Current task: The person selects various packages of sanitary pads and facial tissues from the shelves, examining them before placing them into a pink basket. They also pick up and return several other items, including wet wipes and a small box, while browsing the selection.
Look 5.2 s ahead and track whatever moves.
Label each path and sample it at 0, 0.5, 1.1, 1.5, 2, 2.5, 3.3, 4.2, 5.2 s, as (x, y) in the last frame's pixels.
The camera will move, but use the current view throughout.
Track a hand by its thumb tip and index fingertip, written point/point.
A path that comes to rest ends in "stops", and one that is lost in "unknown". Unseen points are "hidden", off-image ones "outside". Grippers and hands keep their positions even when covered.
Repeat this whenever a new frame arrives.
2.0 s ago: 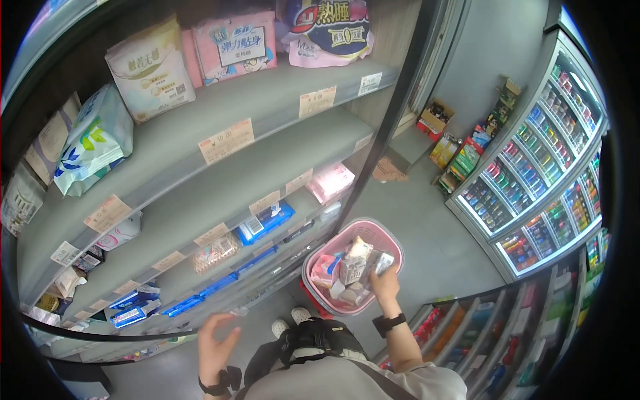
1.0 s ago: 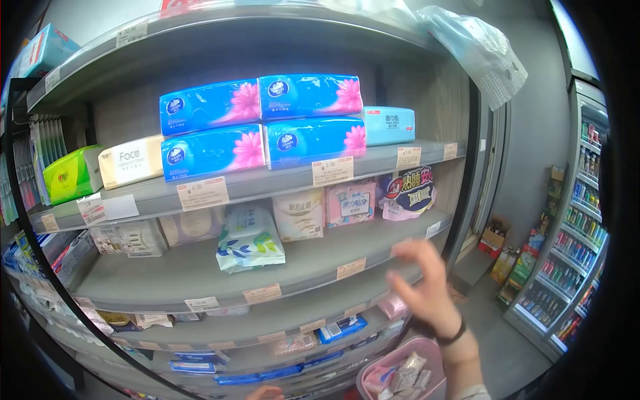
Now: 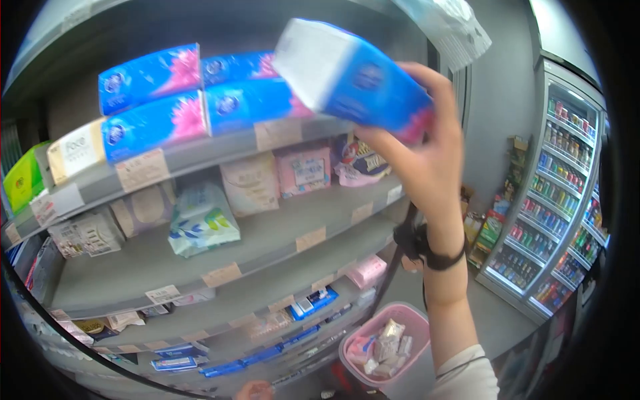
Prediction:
blue floral tissue pack: (358, 80) (393, 324) (369, 360) stops
blue floral tissue pack: (149, 77) (149, 77) (149, 77) (149, 77) (149, 80) (136, 88) (414, 267) (406, 333) (406, 333)
left hand: (269, 390)/(266, 383) (278, 386)/(277, 380) (276, 389)/(275, 382) (269, 393)/(270, 384) outside/(260, 397) outside/(264, 395) (282, 393)/(283, 386) (281, 387)/(279, 379) (206, 396)/(200, 390)
right hand: (362, 137)/(398, 77) (396, 333)/(406, 316) (387, 316)/(388, 310) (328, 196)/(325, 166) (183, 117)/(171, 48) (174, 107)/(154, 60) (425, 292)/(432, 262) (375, 334)/(374, 326) (352, 346)/(341, 339)

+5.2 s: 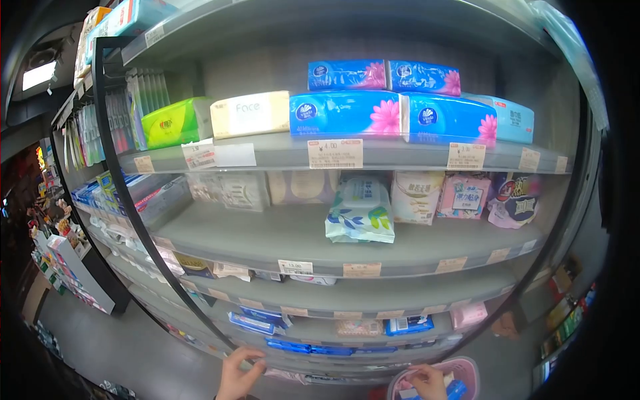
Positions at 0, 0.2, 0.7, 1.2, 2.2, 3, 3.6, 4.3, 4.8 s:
white patterned sanitary pad packs: (235, 191) (235, 191) (235, 191) (235, 191) (244, 191) (242, 191) (242, 207) (267, 226) (271, 221)
left hand: (266, 363)/(264, 357) (265, 364)/(265, 358) (216, 306)/(211, 287) (233, 200)/(223, 173) (249, 190)/(238, 173) (246, 188)/(232, 166) (232, 210)/(217, 180) (256, 241)/(238, 207) (265, 228)/(248, 195)
right hand: (414, 379)/(411, 369) (412, 383)/(408, 373) (411, 381)/(411, 371) (425, 381)/(422, 371) (420, 383)/(421, 374) (421, 387)/(421, 379) (415, 383)/(415, 375) (401, 382)/(400, 374) (404, 382)/(404, 375)

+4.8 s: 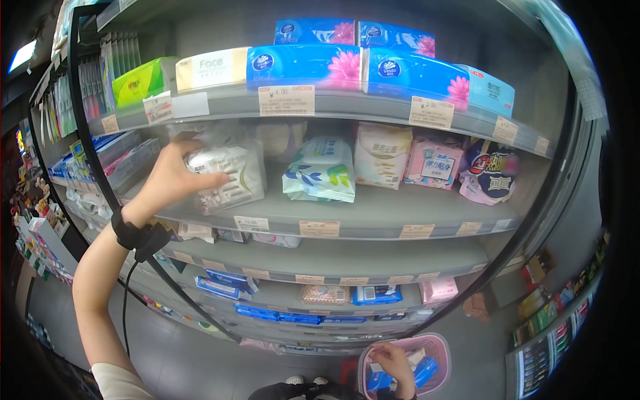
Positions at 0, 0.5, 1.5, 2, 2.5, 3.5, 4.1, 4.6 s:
white patterned sanitary pad packs: (226, 174) (218, 194) (357, 364) (426, 353) (427, 352) (422, 349) stops
left hand: (221, 182)/(207, 151) (179, 234)/(173, 209) (345, 361)/(344, 355) (310, 354)/(313, 351) (288, 352)/(294, 351) (311, 344)/(315, 342) (304, 350)/(310, 348) (281, 353)/(289, 350)
right hand: (373, 356)/(372, 348) (372, 357)/(373, 347) (362, 371)/(367, 356) (422, 358)/(439, 359) (404, 361)/(418, 348) (401, 349)/(400, 343) (478, 247)/(488, 238) (489, 185)/(494, 177)

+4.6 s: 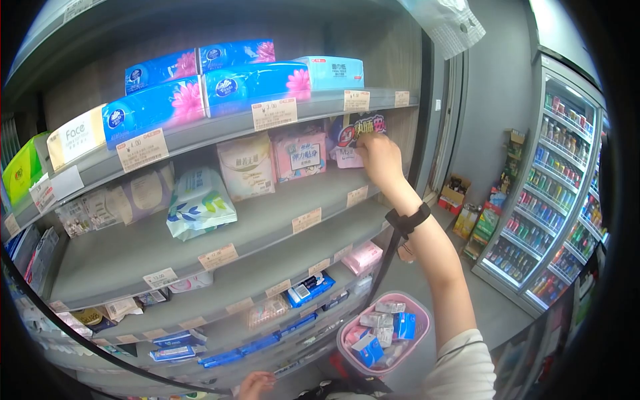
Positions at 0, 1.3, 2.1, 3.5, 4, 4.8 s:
navy and pink overnight pad pack: (357, 140) (397, 330) (389, 335) stops
left hand: (265, 380)/(269, 374) (283, 374)/(287, 371) (267, 377)/(271, 372) (270, 379)/(273, 375) stops
right hand: (361, 151)/(364, 143) (377, 340)/(384, 332) (302, 190)/(293, 168) (283, 288)/(276, 276) (291, 241)/(289, 222) (393, 289)/(397, 274)

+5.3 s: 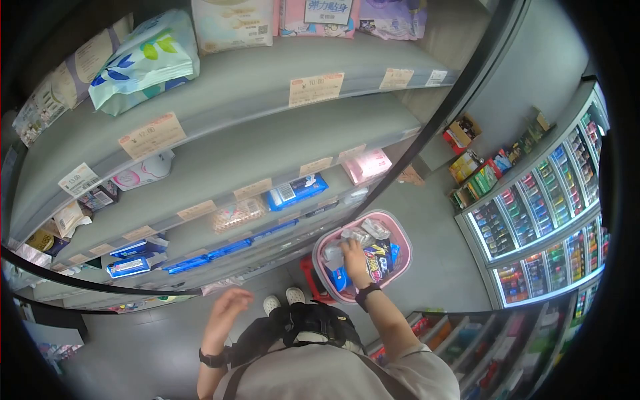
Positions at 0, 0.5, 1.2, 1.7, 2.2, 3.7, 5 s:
pale gray ABC pad pack: hidden hidden hidden (192, 151) (373, 230) (395, 260) (395, 260)
left hand: (244, 302)/(249, 296) (212, 305)/(217, 300) (212, 314)/(216, 307) (221, 312)/(225, 305) (233, 304)/(238, 299) (192, 294)/(189, 282) (151, 197)/(136, 162)
right hand: (347, 254)/(342, 245) (323, 242)/(317, 235) (220, 119)/(214, 106) (232, 141)/(214, 122) (379, 251)/(392, 227) (334, 294)/(330, 289) (329, 307)/(327, 304)

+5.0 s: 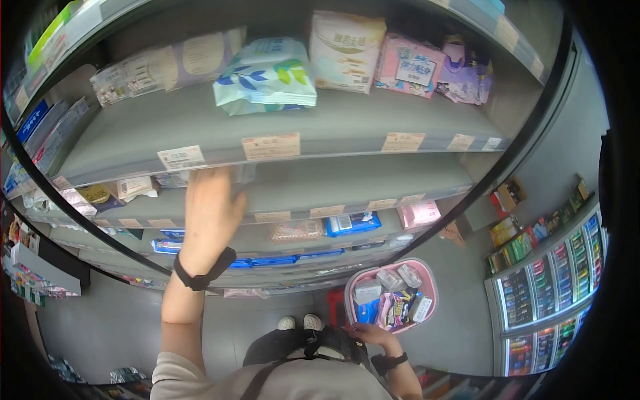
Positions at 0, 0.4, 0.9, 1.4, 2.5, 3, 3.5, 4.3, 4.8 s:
white and pink ABC pad pack: (230, 175) (231, 173) (290, 202) (341, 312) (403, 293) (399, 292) (399, 292) (412, 290) (412, 290)
black and pink cartoon pack: (172, 180) (172, 180) (172, 180) (172, 180) (172, 180) (172, 180) (174, 177) (213, 199) (321, 308)
left hand: (236, 193)/(232, 159) (223, 190)/(226, 152) (277, 222)/(275, 193) (335, 332)/(339, 296) (286, 313)/(286, 302) (252, 293)/(248, 281) (184, 193)/(161, 163) (231, 228)/(177, 177) (330, 325)/(324, 282)
right hand: (349, 335)/(348, 332) (349, 335)/(348, 333) (349, 332)/(348, 329) (344, 339)/(361, 292) (394, 300)/(401, 285) (389, 303)/(400, 288) (402, 291)/(408, 282) (382, 293)/(385, 281) (335, 329)/(342, 297)

